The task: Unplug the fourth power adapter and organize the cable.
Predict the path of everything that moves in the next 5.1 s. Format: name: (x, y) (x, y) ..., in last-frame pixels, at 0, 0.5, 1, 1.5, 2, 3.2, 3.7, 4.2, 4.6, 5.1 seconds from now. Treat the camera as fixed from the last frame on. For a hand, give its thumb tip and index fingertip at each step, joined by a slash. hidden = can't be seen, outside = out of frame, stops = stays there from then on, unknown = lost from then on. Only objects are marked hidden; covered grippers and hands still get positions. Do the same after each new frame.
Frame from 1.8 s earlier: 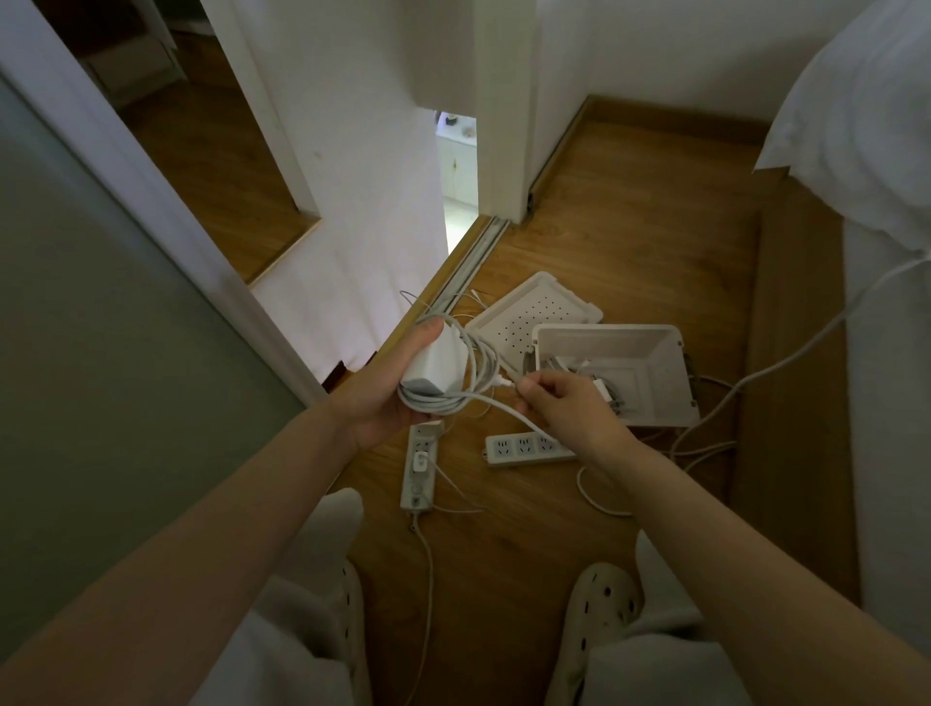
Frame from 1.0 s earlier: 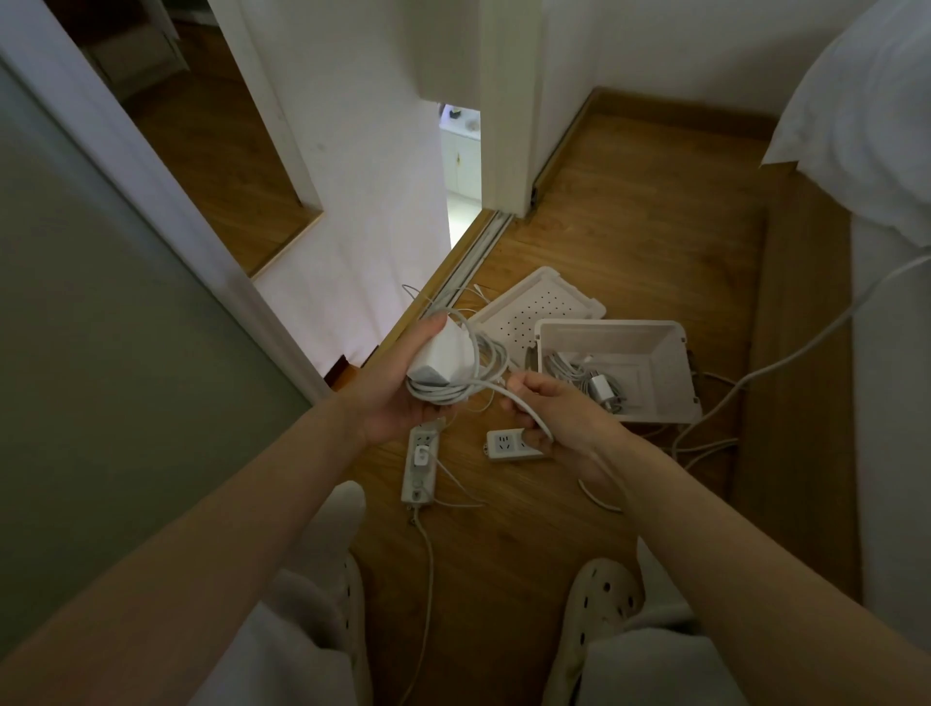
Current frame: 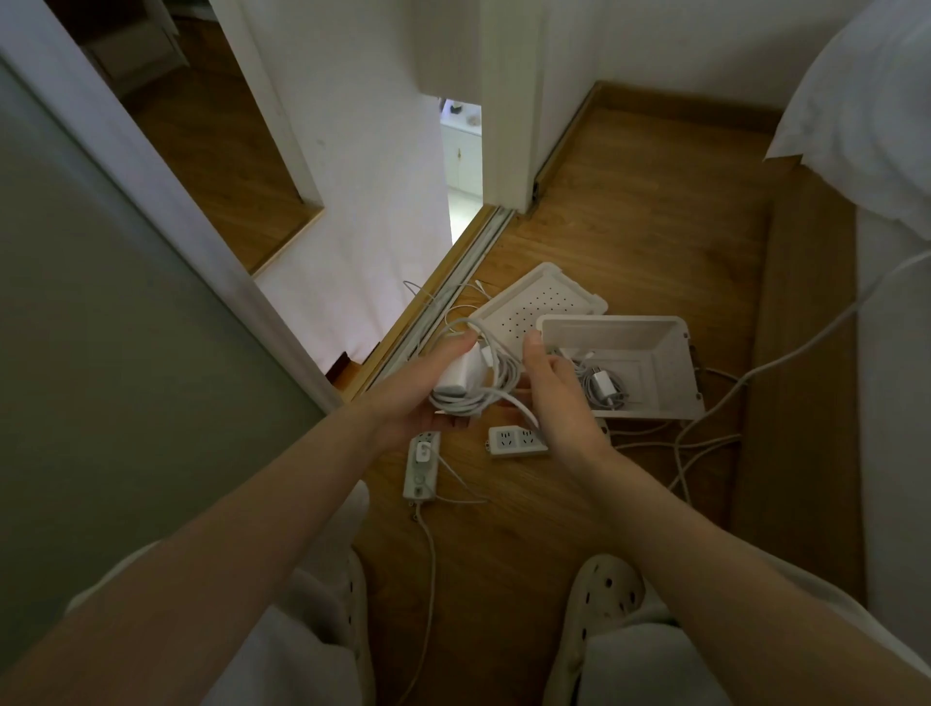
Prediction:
white power adapter with grey-white cable: (463, 374) (466, 383) (462, 379) (457, 376) (455, 391) (456, 363) (466, 376) (468, 387) (457, 392) (463, 380)
left hand: (482, 334)/(498, 361) (485, 335)/(497, 359) (473, 332)/(499, 368) (463, 329)/(469, 351) (477, 349)/(458, 356) (462, 313)/(485, 325) (487, 335)/(498, 352) (490, 348)/(493, 382) (483, 350)/(488, 389) (478, 334)/(477, 363)
right hand: (526, 331)/(505, 360) (499, 401)/(493, 352) (494, 364)/(513, 328) (464, 393)/(473, 383) (501, 362)/(498, 353) (504, 371)/(492, 381) (496, 400)/(488, 379) (511, 389)/(502, 370) (480, 392)/(469, 385) (482, 365)/(466, 367)

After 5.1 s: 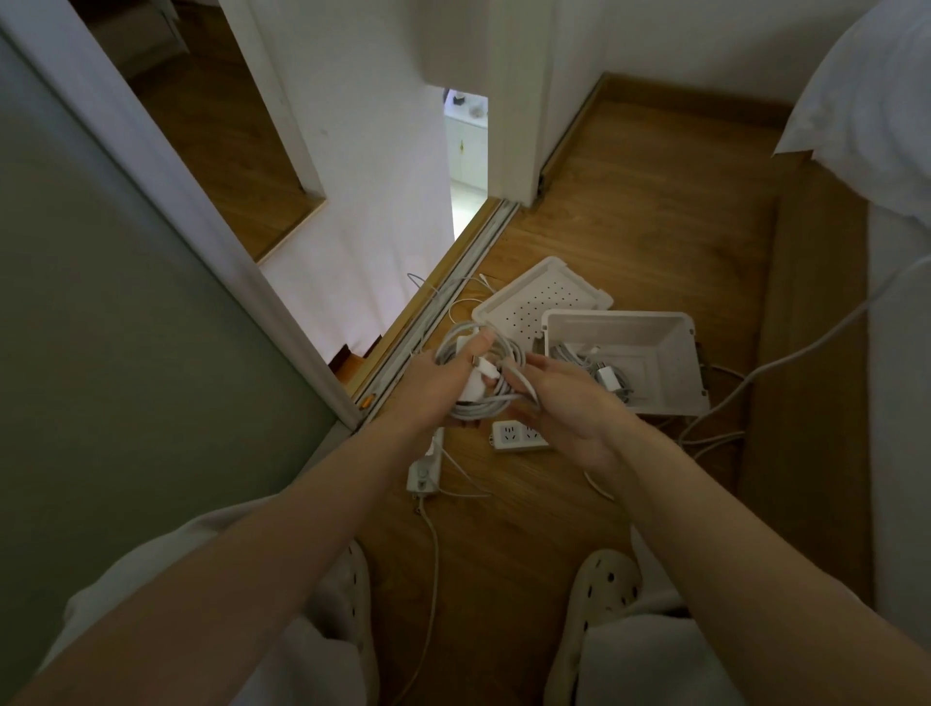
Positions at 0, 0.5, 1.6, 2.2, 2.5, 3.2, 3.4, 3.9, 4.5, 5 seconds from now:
white power adapter with grey-white cable: (474, 374) (467, 363) (466, 374) (476, 372) (474, 366) (483, 385) (488, 384) (487, 374) (493, 391) (506, 376)
left hand: (490, 328)/(488, 357) (479, 315)/(470, 343) (494, 343)/(479, 366) (497, 329)/(498, 339) (491, 323)/(496, 331) (506, 345)/(502, 372) (511, 338)/(523, 381) (510, 327)/(523, 359) (518, 350)/(516, 367) (522, 343)/(535, 346)
right hand: (495, 359)/(477, 360) (528, 323)/(524, 320) (528, 321)/(530, 326) (520, 382)/(511, 384) (519, 388)/(497, 379) (509, 364)/(507, 378) (508, 362)/(510, 367) (491, 377)/(515, 329) (513, 392)/(513, 379) (560, 326)/(559, 337)

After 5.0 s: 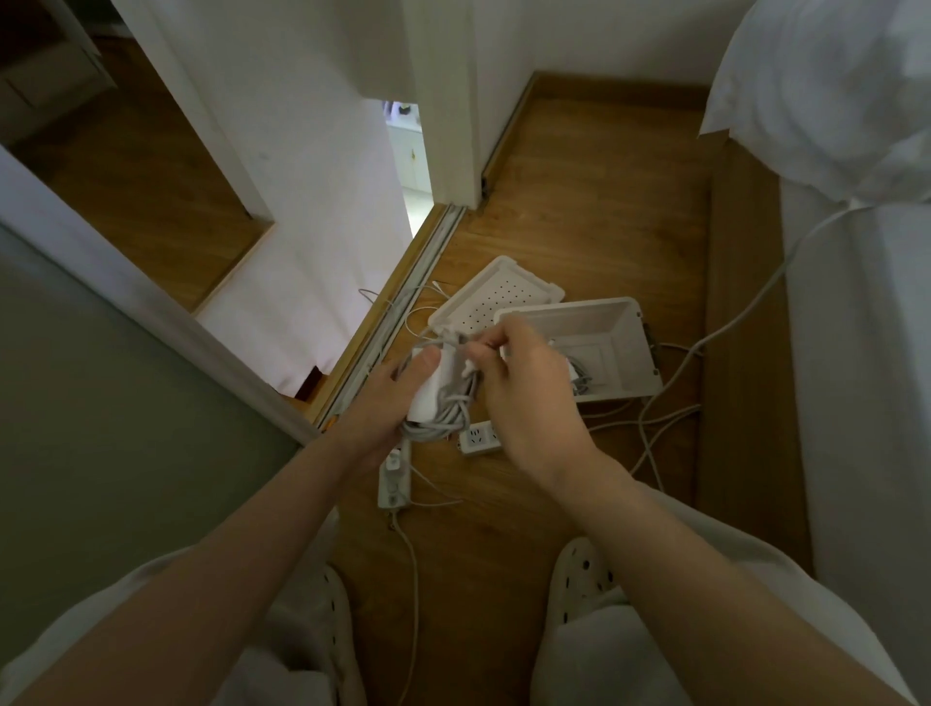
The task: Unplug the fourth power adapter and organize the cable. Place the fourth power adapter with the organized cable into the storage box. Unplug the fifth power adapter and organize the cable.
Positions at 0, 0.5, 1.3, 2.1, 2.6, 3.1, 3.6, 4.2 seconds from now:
white power adapter with grey-white cable: (435, 386) (456, 370) (529, 359) (598, 372) stops
left hand: (441, 353)/(463, 352) (467, 331)/(469, 314) (526, 344)/(517, 355) (519, 397)/(534, 388) (518, 392)/(540, 379) (432, 378)/(441, 369) (394, 452)/(393, 417) (394, 450)/(392, 410)
right hand: (472, 332)/(474, 342) (500, 336)/(480, 359) (518, 366)/(543, 342) (593, 381)/(615, 390) (603, 376)/(615, 371) (491, 373)/(480, 361) (387, 429)/(381, 411) (395, 427)/(386, 414)

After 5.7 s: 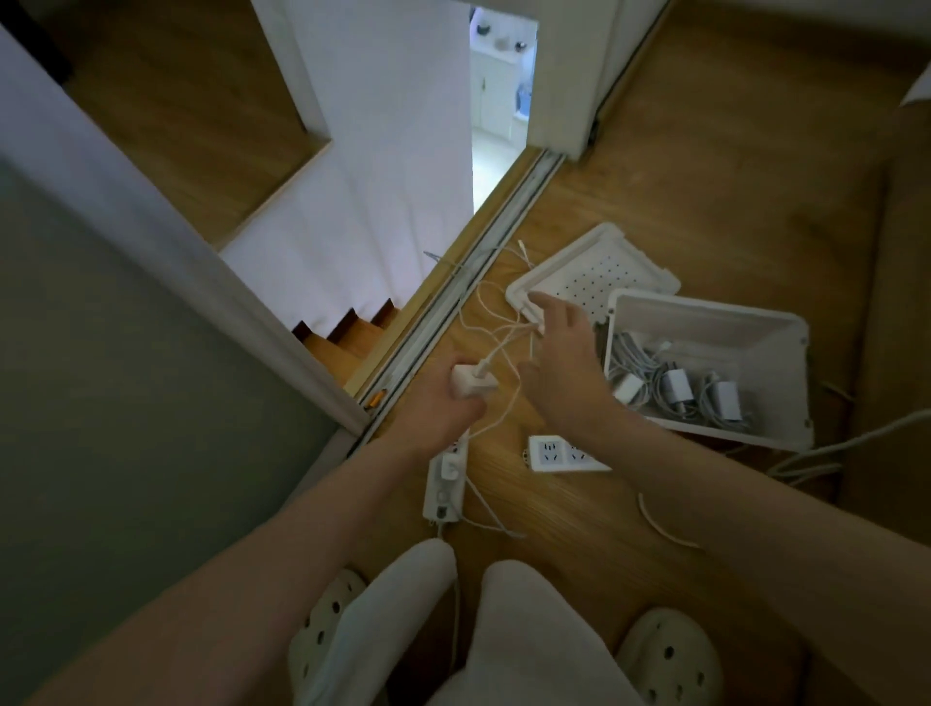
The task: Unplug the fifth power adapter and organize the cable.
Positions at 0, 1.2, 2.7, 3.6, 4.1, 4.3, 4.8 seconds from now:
white power adapter with cream-white cable: (473, 380) hidden (482, 476) (441, 393) (457, 338) (481, 392) (385, 491)
left hand: (486, 395)/(486, 363) (643, 146)/(629, 146) (560, 443)/(529, 431) (429, 294)/(421, 323) (409, 277)/(452, 315) (475, 291)/(506, 333) (453, 415)/(404, 414)

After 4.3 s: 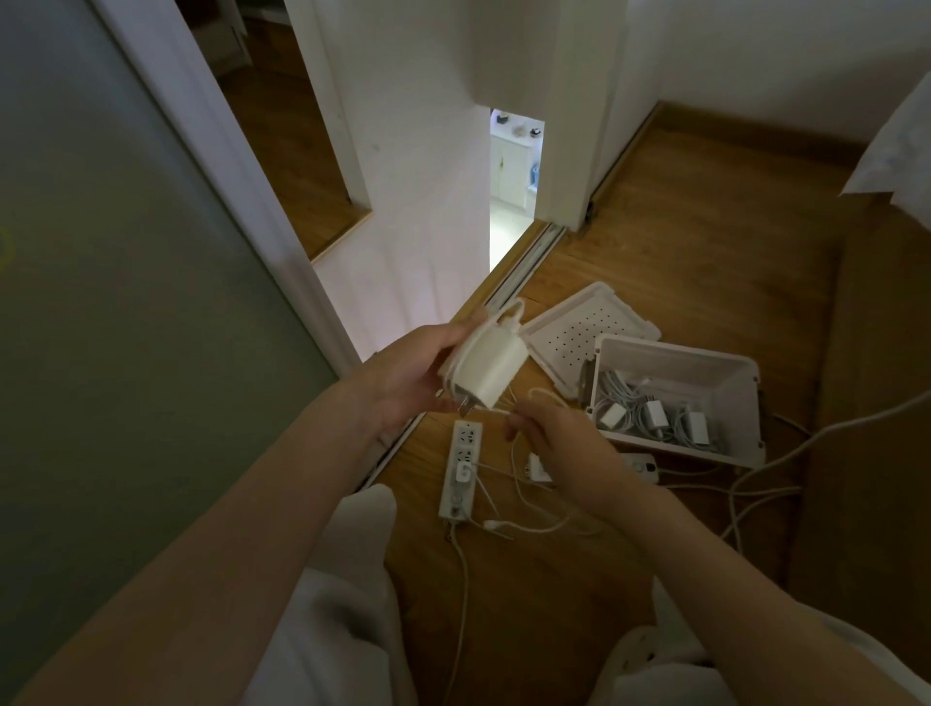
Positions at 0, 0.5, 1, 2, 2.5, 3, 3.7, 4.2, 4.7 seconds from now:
white power adapter with cream-white cable: (489, 364) (432, 429) (444, 391) (465, 435) (446, 392) (479, 378) (481, 452) (488, 438) (506, 469)
left hand: (487, 313)/(504, 340) (472, 392)/(440, 397) (480, 359)/(443, 361) (506, 387)/(490, 419) (465, 337)/(436, 358) (453, 326)/(481, 365) (526, 420)/(499, 416) (518, 390)/(478, 420) (536, 413)/(535, 455)
right hand: (509, 413)/(506, 436) (535, 389)/(545, 405) (514, 388)/(514, 398) (536, 398)/(544, 423) (494, 415)/(478, 410) (484, 454)/(458, 447) (549, 411)/(545, 430) (524, 413)/(515, 394) (525, 406)/(525, 421)

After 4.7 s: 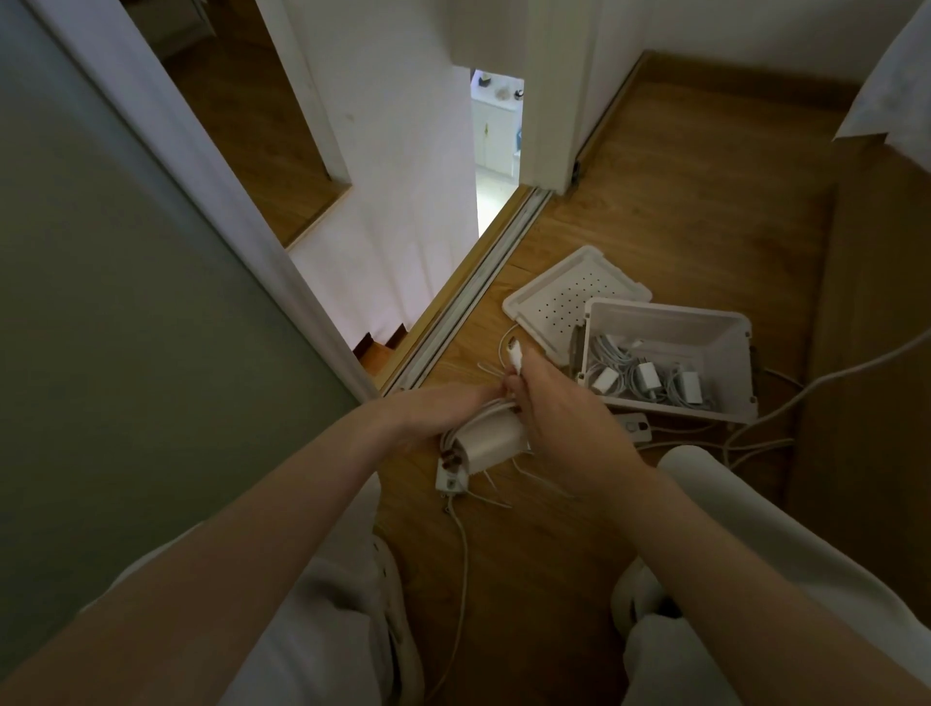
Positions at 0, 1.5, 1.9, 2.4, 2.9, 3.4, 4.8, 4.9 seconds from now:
white power adapter with cream-white cable: (490, 438) (506, 337) (497, 331) (506, 348) (508, 346) (517, 353) (506, 373) (506, 376)
left hand: (519, 380)/(521, 422) (523, 313)/(530, 322) (502, 304)/(522, 313) (509, 308)/(537, 332) (509, 302)/(524, 294) (526, 315)/(540, 310) (508, 329)/(517, 338) (513, 333)/(521, 342)
right hand: (506, 372)/(507, 388) (566, 335)/(533, 345) (558, 360)/(532, 357) (533, 377)/(526, 378) (543, 383)/(529, 385) (550, 384)/(543, 388) (518, 370)/(515, 369) (519, 371)/(521, 376)

